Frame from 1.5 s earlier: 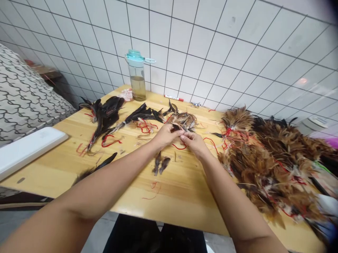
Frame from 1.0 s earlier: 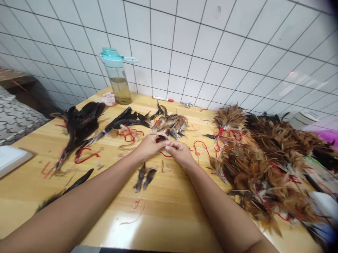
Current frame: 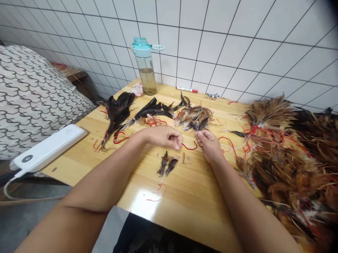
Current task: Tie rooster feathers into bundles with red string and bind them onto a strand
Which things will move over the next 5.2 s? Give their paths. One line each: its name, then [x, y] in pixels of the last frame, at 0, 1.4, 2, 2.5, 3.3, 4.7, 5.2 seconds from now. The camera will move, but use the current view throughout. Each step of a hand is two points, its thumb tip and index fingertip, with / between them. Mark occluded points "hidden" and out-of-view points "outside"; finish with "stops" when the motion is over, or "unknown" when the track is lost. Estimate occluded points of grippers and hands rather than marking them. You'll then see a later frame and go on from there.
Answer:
small bunch of dark feathers: [201, 126] [196, 128] [195, 127] [195, 130] [189, 131] [197, 129] [194, 130]
short dark feather: [171, 166] [177, 137] [189, 127] hidden hidden hidden hidden
short red string: [190, 148] [190, 148] [190, 148] [190, 148] [190, 148] [190, 149] [185, 138]
left hand: [180, 150]/[179, 147] [171, 137]/[173, 139] [190, 131]/[190, 129] [193, 134]/[189, 132] [191, 136]/[190, 135] [180, 145]/[183, 146] [180, 129]/[181, 131]
right hand: [196, 131]/[197, 136] [193, 134]/[192, 138] [192, 134]/[192, 139] [190, 136]/[192, 141] [187, 139]/[189, 142] [192, 135]/[191, 138] [191, 136]/[191, 141]

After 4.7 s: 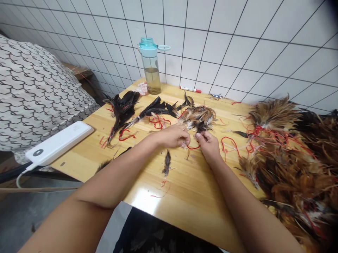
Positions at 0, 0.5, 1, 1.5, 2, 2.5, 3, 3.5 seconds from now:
small bunch of dark feathers: [201, 128] [198, 129] [197, 130] [194, 131] [201, 129] [203, 127] [195, 130] [190, 131]
short red string: [193, 148] [190, 137] [188, 138] [187, 138] [190, 136] [190, 136] hidden hidden
left hand: [183, 144]/[187, 145] [184, 128]/[185, 130] [187, 129]/[186, 133] [188, 129]/[187, 132] [173, 112]/[176, 111] [152, 116]/[155, 116] [174, 118]/[175, 117] [187, 128]/[188, 128]
right hand: [196, 134]/[194, 137] [195, 135]/[195, 140] [193, 136]/[194, 141] [191, 137]/[192, 141] [194, 134]/[195, 138] [197, 132]/[198, 136] [192, 136]/[192, 140] [189, 136]/[188, 138]

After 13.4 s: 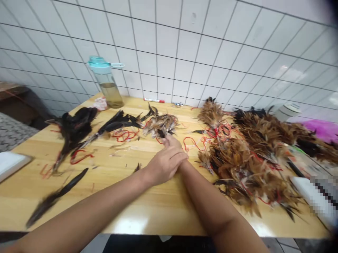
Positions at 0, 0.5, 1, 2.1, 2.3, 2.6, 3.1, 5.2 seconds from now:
small bunch of dark feathers: [162, 134] [168, 131] [163, 135] [165, 133] [164, 133] [164, 132] [168, 131] [170, 130]
short dark feather: [137, 168] [137, 168] [137, 168] [132, 177] [137, 179] [152, 157] [162, 126] hidden
left hand: [180, 158]/[188, 158] [159, 138]/[162, 137] [160, 137]/[159, 140] [131, 179]/[129, 177] [129, 181]/[129, 184] [147, 156]/[144, 159] [167, 131]/[165, 128] [170, 132]/[166, 135]

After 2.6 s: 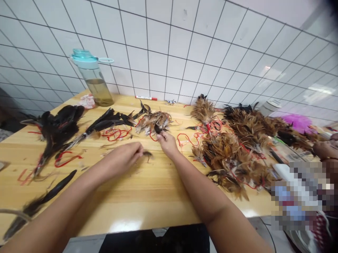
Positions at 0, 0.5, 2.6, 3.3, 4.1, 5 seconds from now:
small bunch of dark feathers: [158, 129] [162, 127] [164, 127] [164, 127] [161, 125] [168, 125]
short dark feather: [147, 153] [156, 123] hidden hidden hidden hidden
left hand: [141, 153]/[139, 156] [161, 127]/[159, 124] [164, 129]/[161, 132] [165, 128]/[160, 132] [163, 127]/[159, 129] [142, 127]/[137, 128]
right hand: [158, 135]/[157, 140] [160, 133]/[159, 138] [162, 133]/[161, 137] [163, 133]/[163, 137] [161, 132]/[161, 134] [165, 128]/[165, 132]

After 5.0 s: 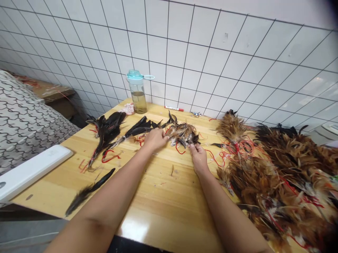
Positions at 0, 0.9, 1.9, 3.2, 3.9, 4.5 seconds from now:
small bunch of dark feathers: [194, 140] [190, 142] [186, 141] [183, 137] stops
bound strand of brown feathers: [231, 126] [231, 126] [231, 126] [231, 126] outside outside
left hand: [168, 137]/[164, 138] [173, 134]/[172, 134] [187, 144]/[183, 147] [184, 140]/[180, 144] stops
right hand: [191, 144]/[189, 147] [189, 146]/[187, 148] [186, 148]/[184, 151] [244, 157]/[243, 155] [278, 138]/[278, 147] [299, 146]/[297, 154]

